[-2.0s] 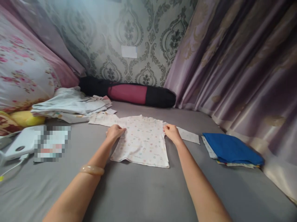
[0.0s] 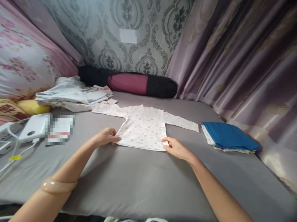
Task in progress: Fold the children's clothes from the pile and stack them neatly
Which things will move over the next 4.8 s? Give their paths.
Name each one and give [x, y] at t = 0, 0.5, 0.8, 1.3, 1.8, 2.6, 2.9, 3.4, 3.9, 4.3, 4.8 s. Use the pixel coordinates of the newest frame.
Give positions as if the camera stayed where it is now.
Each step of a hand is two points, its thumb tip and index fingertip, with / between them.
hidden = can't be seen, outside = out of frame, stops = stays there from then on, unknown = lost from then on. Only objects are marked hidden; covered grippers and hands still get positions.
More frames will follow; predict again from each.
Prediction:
left hand: [122, 138]/[116, 139] [130, 125]/[124, 129] [147, 125]/[145, 126] [158, 129]/[155, 122] [157, 129]/[155, 122] [157, 129]/[155, 122] [157, 129]/[155, 122] [159, 124]/[160, 120] [166, 121]/[164, 114] [167, 122]/[165, 112] [156, 115]/[155, 109]
right hand: [165, 146]/[161, 143] [168, 138]/[166, 140] [171, 124]/[168, 123] [164, 119]/[164, 118] [171, 120]/[168, 118] [189, 124]/[192, 121] [188, 124]/[193, 124] [186, 120]/[186, 119] [190, 114]/[190, 111] [187, 112]/[186, 109] [179, 109]/[179, 106]

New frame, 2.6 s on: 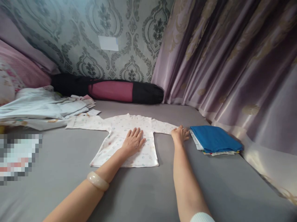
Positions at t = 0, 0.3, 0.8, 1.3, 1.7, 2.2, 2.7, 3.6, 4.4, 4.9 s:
left hand: [144, 139]/[143, 131] [144, 139]/[143, 131] [146, 134]/[148, 129] [154, 129]/[152, 121] [155, 131]/[153, 119] [143, 124]/[141, 117] [126, 124]/[127, 120] [125, 121]/[123, 116] [125, 121]/[124, 120] [125, 122]/[123, 120]
right hand: [177, 130]/[180, 127] [176, 130]/[181, 129] [174, 126]/[174, 125] [177, 120]/[177, 117] [173, 118]/[173, 115] [166, 116]/[166, 113] [150, 114]/[151, 113] [129, 116]/[132, 114] [127, 123]/[129, 118] [134, 121]/[140, 116]

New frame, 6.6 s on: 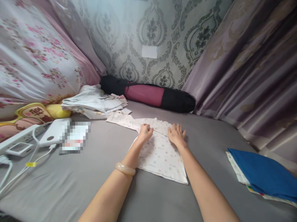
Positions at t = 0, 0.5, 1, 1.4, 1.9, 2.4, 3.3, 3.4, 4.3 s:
left hand: [153, 128]/[152, 127] [146, 123]/[146, 122] [136, 118]/[136, 120] [134, 118]/[133, 120] [127, 118]/[128, 119] [116, 119]/[116, 118] [114, 121]/[110, 123] [113, 122]/[112, 122] [123, 107]/[122, 107]
right hand: [169, 128]/[174, 125] [159, 126]/[163, 122] [153, 125]/[156, 119] [146, 126]/[149, 121] [145, 125]/[146, 120] [141, 124]/[143, 120] [141, 125]/[143, 120] [141, 125]/[143, 120] [138, 125]/[141, 120]

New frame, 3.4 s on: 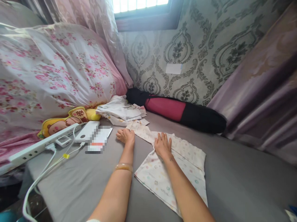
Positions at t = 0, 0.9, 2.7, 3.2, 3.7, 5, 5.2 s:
left hand: [131, 131]/[129, 131] [142, 119]/[141, 119] [158, 139]/[161, 133] [160, 142]/[162, 137] [172, 143]/[174, 138] [171, 145]/[169, 137] [171, 145]/[169, 137]

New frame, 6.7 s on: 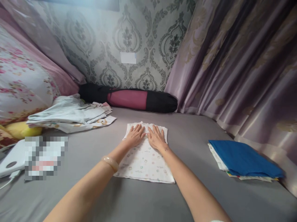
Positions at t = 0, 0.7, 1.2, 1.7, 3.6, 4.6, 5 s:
white patterned long-sleeve child's shirt: [145, 150] [142, 149] [144, 150] [144, 150] [145, 142] [146, 134] [146, 134]
left hand: [145, 134]/[144, 127] [132, 134]/[132, 129] [124, 141]/[121, 143] [123, 140]/[121, 143] [124, 141]/[123, 143] [130, 125]/[130, 126] [131, 123]/[131, 125]
right hand: [149, 134]/[149, 127] [161, 134]/[160, 128] [166, 145]/[167, 148] [168, 146]/[169, 147] [171, 145]/[170, 149] [166, 129]/[167, 130] [166, 128]/[167, 129]

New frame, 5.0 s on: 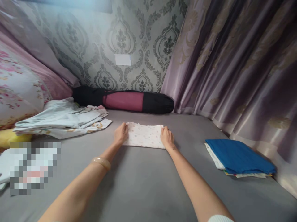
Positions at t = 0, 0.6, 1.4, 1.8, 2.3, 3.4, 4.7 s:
left hand: [127, 126]/[127, 128] [126, 127]/[124, 126] [142, 134]/[141, 128] [140, 132]/[139, 127] [141, 135]/[139, 128] [134, 131]/[129, 128] [139, 134]/[135, 128]
right hand: [163, 129]/[164, 130] [164, 130]/[165, 130] [143, 135]/[142, 128] [146, 134]/[146, 127] unknown

